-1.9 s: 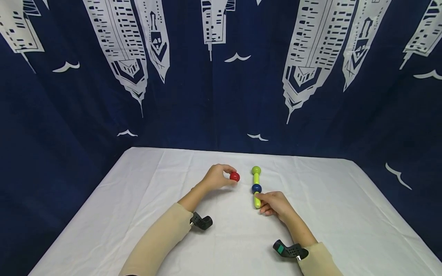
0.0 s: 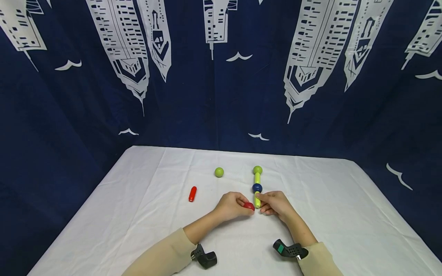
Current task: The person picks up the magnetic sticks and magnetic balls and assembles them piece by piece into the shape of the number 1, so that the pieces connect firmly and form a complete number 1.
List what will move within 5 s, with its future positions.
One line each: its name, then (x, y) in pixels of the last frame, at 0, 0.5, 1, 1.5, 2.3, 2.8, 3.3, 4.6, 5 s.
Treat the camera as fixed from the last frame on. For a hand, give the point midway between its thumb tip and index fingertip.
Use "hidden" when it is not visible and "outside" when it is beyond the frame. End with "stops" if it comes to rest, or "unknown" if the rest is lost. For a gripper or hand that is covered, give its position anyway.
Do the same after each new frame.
left hand: (256, 209) (260, 213) (263, 214) (263, 213) (263, 212) (263, 209) (262, 203) (258, 204) (249, 201)

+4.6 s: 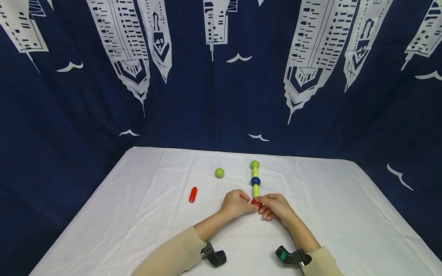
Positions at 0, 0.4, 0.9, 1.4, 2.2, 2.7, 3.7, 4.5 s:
red magnetic stick: (193, 195) (193, 195) (193, 195) (193, 195) (194, 194) (194, 194) (218, 202) (243, 214)
left hand: (258, 205) (250, 202) (229, 197) (209, 188) (200, 193) (199, 193) (224, 201) (249, 213)

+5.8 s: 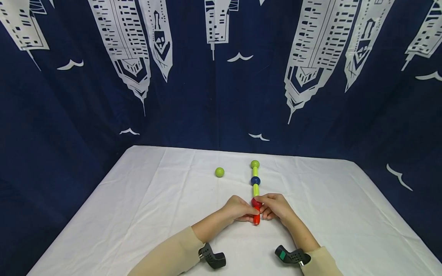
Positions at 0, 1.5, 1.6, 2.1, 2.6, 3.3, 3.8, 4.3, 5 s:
left hand: (261, 213) (262, 213) (262, 212) (262, 208) (262, 210) (232, 185) (222, 172) (225, 171) (226, 172)
right hand: (260, 200) (263, 202) (264, 205) (262, 210) stops

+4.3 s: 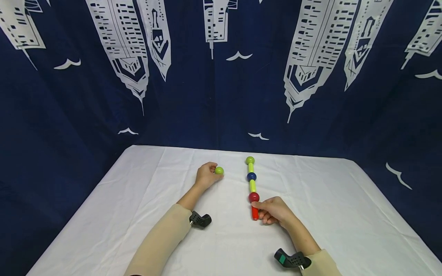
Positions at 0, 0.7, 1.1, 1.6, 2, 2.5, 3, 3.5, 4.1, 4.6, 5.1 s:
green magnetic ball: (219, 171) (219, 171) (219, 172) (225, 176) (228, 181) (234, 191) (240, 203) (247, 219) (252, 225) (256, 227) (256, 224)
left hand: (225, 170) (226, 171) (226, 172) (231, 176) (235, 183) (241, 192) (246, 205) (254, 222) (258, 227) (262, 229) (262, 227)

